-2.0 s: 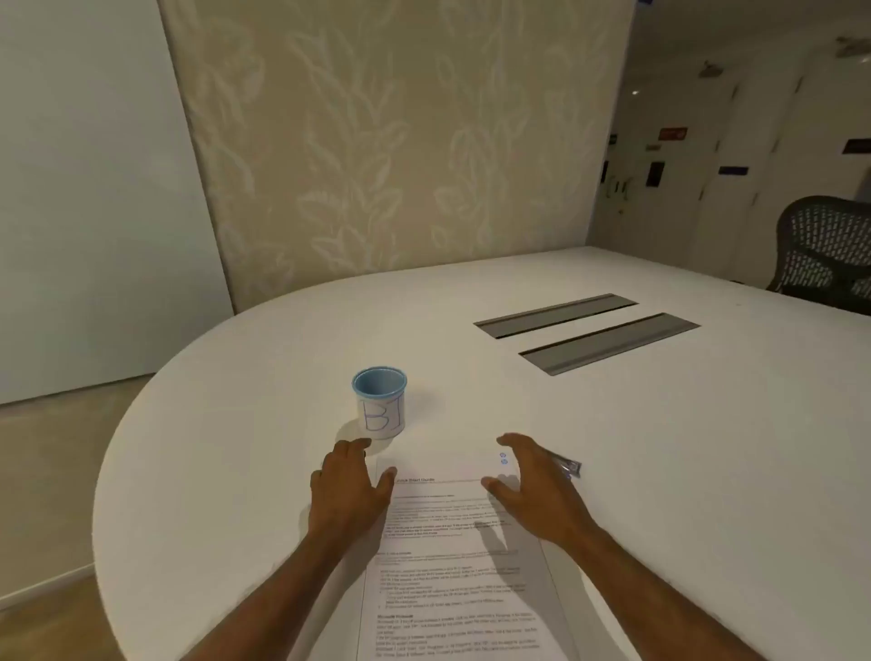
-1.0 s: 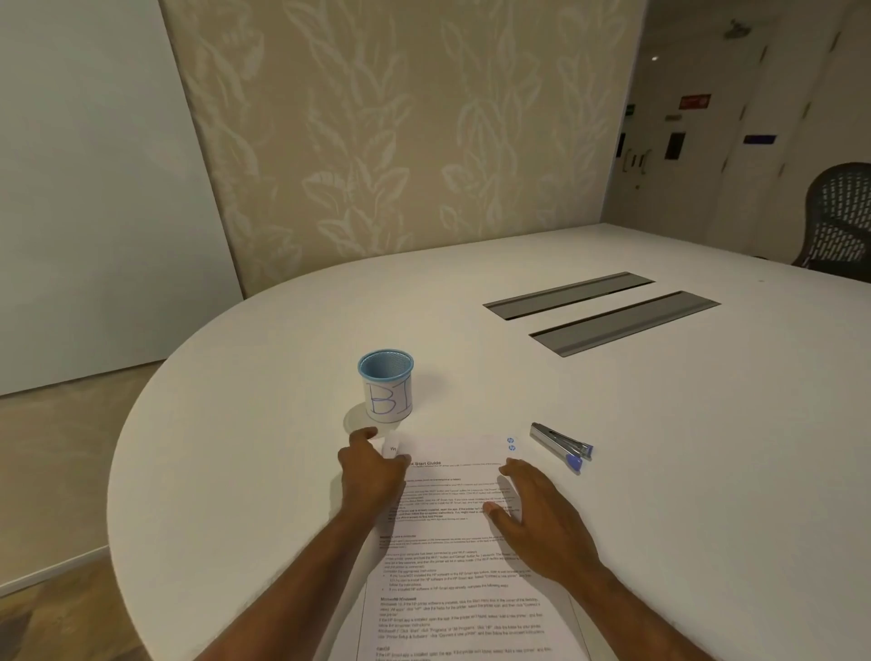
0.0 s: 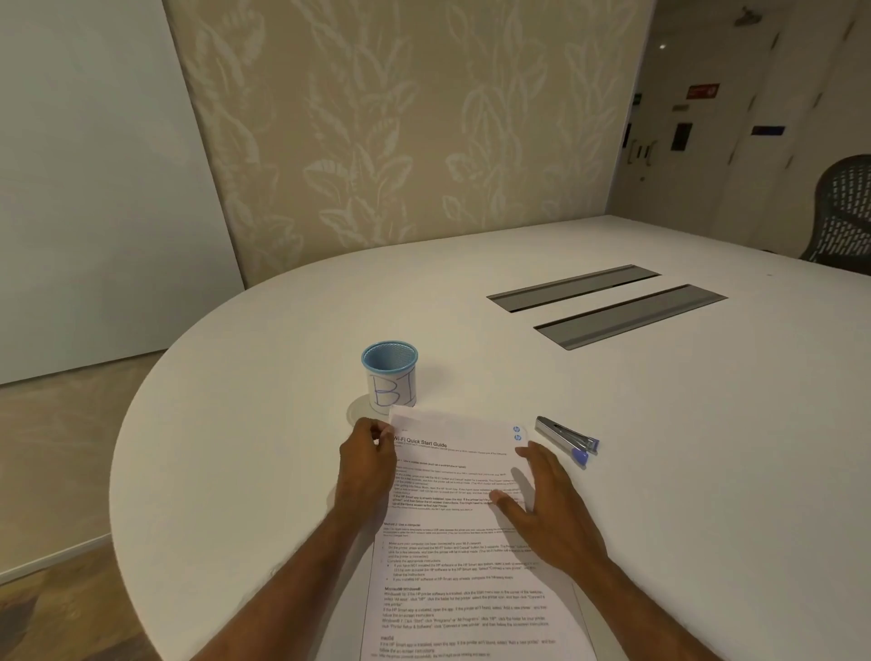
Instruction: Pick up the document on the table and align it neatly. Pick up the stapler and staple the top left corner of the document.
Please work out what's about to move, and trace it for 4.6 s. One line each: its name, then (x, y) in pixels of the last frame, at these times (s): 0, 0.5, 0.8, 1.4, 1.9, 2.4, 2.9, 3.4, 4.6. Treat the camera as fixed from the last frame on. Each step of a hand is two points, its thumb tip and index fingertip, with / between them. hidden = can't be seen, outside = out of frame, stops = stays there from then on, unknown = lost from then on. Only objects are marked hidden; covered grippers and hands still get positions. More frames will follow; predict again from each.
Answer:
printed white paper document: (460, 540) (465, 522) (470, 517) (475, 424) (495, 413) (484, 422) (456, 453) (461, 443) (459, 460)
small silver and blue stapler: (568, 440) (568, 440) (568, 440) (568, 440) (568, 440) (568, 440) (568, 440) (553, 408) (486, 324)
left hand: (386, 428)/(389, 433) (389, 422)/(384, 399) (397, 420)/(402, 410) (445, 364)/(459, 318) (485, 269)/(471, 255) (487, 298)/(471, 328) (459, 333)/(455, 356) (458, 339)/(458, 359) (454, 342)/(462, 366)
right hand: (492, 491)/(515, 448) (529, 439)/(533, 428) (531, 438)/(540, 424) (477, 374)/(465, 350) (516, 338)/(499, 308) (517, 343)/(497, 318) (561, 414)/(567, 405) (545, 424)/(547, 419) (515, 386)/(500, 370)

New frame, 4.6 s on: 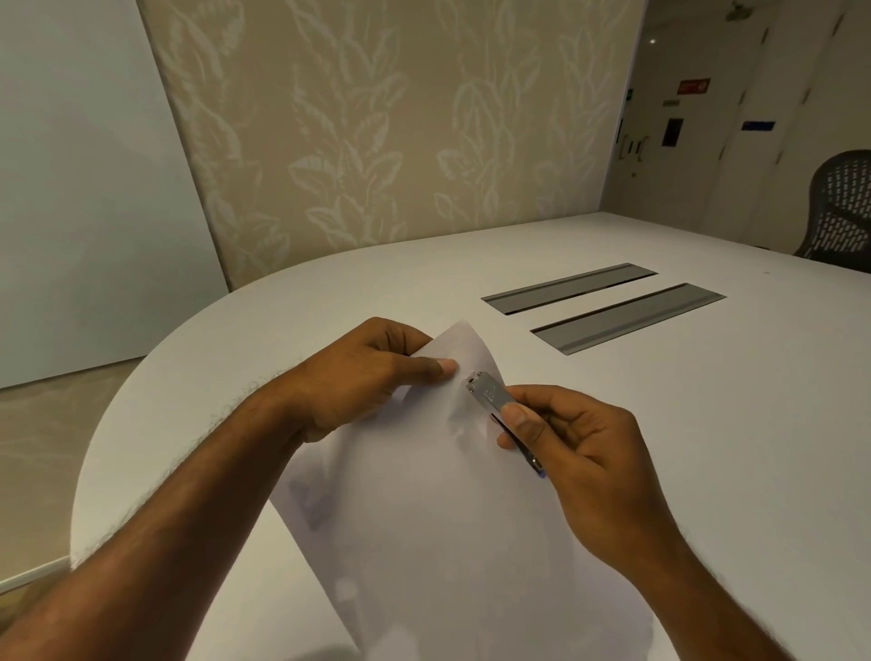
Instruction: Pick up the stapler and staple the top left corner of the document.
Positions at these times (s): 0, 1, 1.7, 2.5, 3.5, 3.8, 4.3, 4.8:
printed white paper document: (456, 511) (450, 508) (452, 504) (448, 496) (440, 517) (454, 528) stops
small silver and blue stapler: (504, 416) (491, 412) (497, 391) (499, 398) (488, 429) (465, 448) (503, 443) (495, 439)
left hand: (449, 363)/(457, 388) (448, 370)/(459, 396) (459, 371)/(466, 401) (446, 358)/(457, 385) (458, 372)/(465, 403) (458, 369)/(457, 405) (457, 373)/(469, 404) (468, 381)/(475, 406)
right hand: (521, 420)/(501, 398) (518, 419)/(498, 395) (507, 399)/(493, 385) (522, 406)/(505, 383) (498, 423)/(495, 380) (488, 440)/(483, 397) (526, 421)/(511, 393) (520, 409)/(502, 385)

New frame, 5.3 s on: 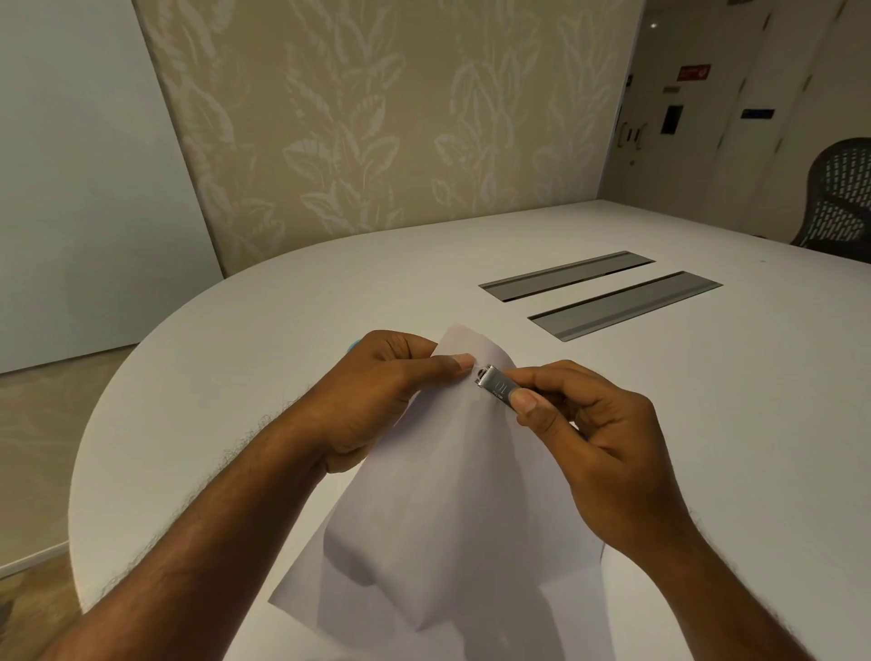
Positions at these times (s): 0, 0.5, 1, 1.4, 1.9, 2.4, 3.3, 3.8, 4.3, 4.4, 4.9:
printed white paper document: (449, 511) (454, 513) (462, 524) (459, 525) (454, 528) (457, 532) (450, 539) (456, 542) (462, 541) (464, 542) (481, 554)
small silver and blue stapler: (514, 395) (516, 393) (538, 416) (544, 420) (542, 424) (513, 403) (511, 424) (548, 420) (539, 422) (540, 420) (530, 396)
left hand: (462, 362)/(470, 390) (473, 376)/(476, 390) (469, 377)/(477, 392) (474, 382)/(476, 399) (460, 379)/(466, 396) (467, 375)/(471, 399) (476, 378)/(457, 417) (470, 383)/(457, 416) (474, 385)/(478, 411) (476, 391)/(482, 408) (492, 419)/(492, 427)
right hand: (521, 391)/(502, 372) (520, 388)/(504, 375) (535, 376)/(532, 437) (560, 398)/(497, 420) (576, 401)/(524, 399) (524, 397)/(508, 384) (497, 432)/(502, 388) (534, 421)/(526, 389) (524, 421)/(514, 393) (527, 418)/(514, 389) (541, 400)/(523, 381)

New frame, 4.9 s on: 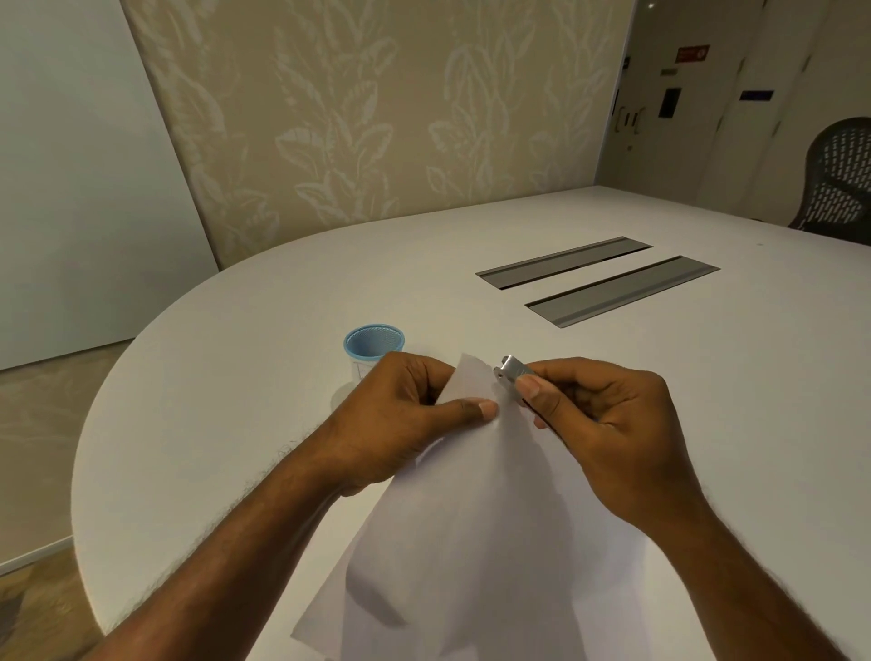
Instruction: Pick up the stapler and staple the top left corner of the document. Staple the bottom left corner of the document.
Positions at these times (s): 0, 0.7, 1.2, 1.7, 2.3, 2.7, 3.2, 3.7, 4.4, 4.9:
printed white paper document: (476, 534) (477, 526) (478, 525) (493, 510) (514, 437) (536, 361) (543, 469) (512, 494) (509, 526) (515, 534)
small silver and blue stapler: (523, 377) (532, 404) (548, 424) (575, 388) (614, 356) (628, 345) (542, 522) (535, 519) (524, 516) (501, 523)
left hand: (486, 402)/(487, 410) (480, 393)/(484, 386) (482, 398)/(485, 394) (471, 385)/(478, 389) (480, 308)/(479, 309) (461, 299)/(458, 292) (430, 461)/(438, 456) (402, 511)/(421, 506) (407, 521)/(405, 502) (412, 503)/(395, 458)
right hand: (534, 381)/(516, 363) (524, 398)/(509, 377) (545, 386)/(521, 415) (548, 401)/(542, 369) (579, 377)/(581, 341) (611, 330)/(617, 305) (532, 526)/(532, 507) (506, 531)/(511, 520) (506, 507)/(506, 526) (477, 519)/(480, 529)

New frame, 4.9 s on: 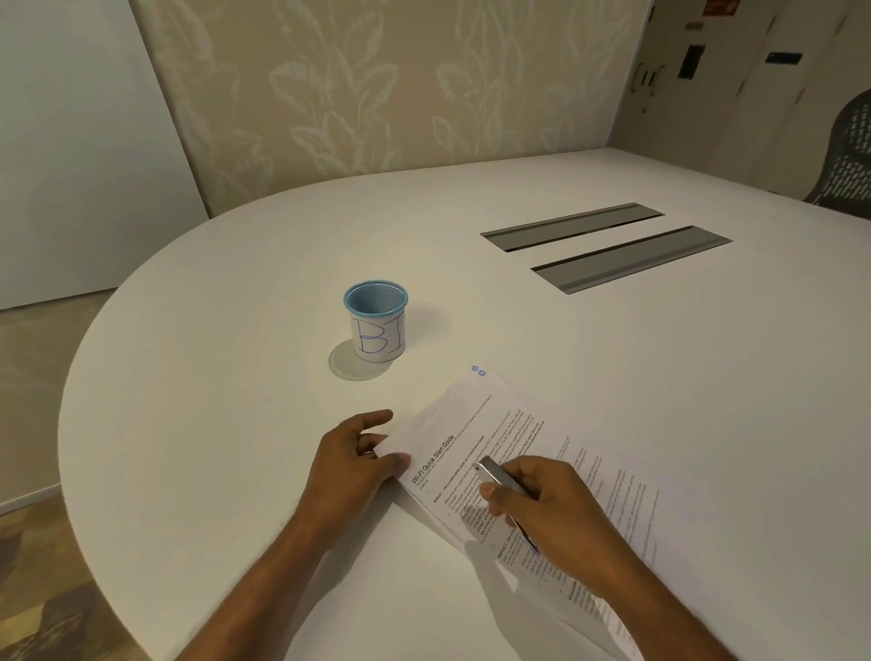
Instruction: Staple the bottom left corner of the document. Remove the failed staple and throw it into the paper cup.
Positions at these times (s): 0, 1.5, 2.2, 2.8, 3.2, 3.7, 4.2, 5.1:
small silver and blue stapler: (506, 487) (431, 454) (433, 454) (432, 462) (438, 465) (476, 447) (538, 457) (551, 476)
left hand: (414, 464)/(397, 418) (412, 456)/(412, 435) (406, 445)/(412, 439) (407, 450)/(412, 444) (403, 451)/(410, 449) (403, 458)/(399, 449) (413, 459)/(393, 426) (397, 435)/(389, 422)
right hand: (482, 482)/(484, 492) (431, 466)/(437, 468) (432, 458)/(433, 457) (438, 450)/(432, 464) (446, 446)/(442, 468) (480, 424)/(467, 434) (524, 459)/(525, 441) (441, 434)/(456, 434)

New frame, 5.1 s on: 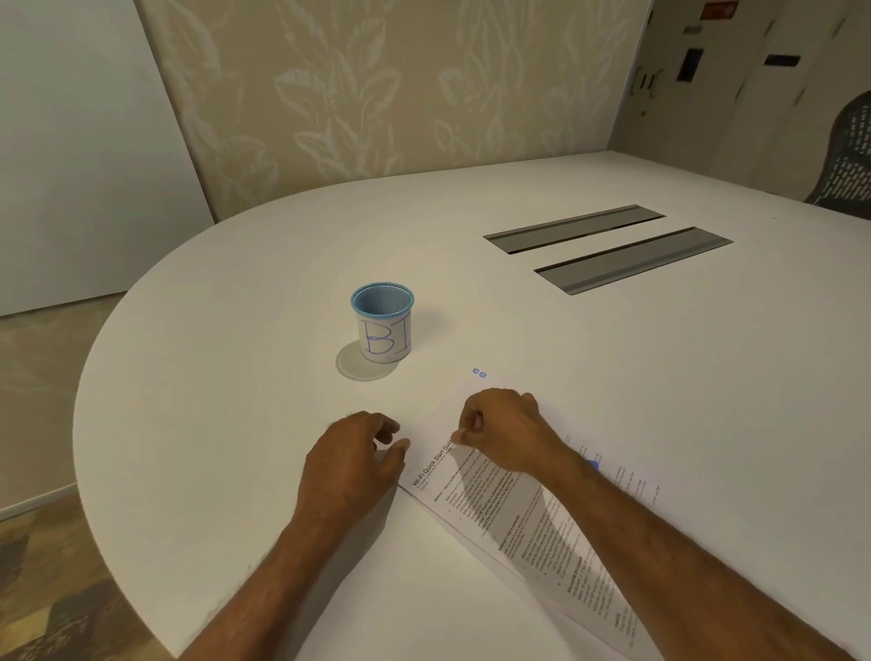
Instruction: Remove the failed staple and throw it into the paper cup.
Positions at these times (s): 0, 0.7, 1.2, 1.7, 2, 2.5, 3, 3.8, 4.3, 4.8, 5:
right hand: (447, 432)/(462, 432) (470, 418)/(458, 436) (447, 439)/(457, 436) (459, 425)/(461, 435) (456, 429)/(459, 427) (453, 415)/(458, 418) (455, 415)/(448, 414) (465, 416)/(458, 422) (466, 410)/(463, 413) (447, 423)/(451, 421) (452, 417)/(453, 416)

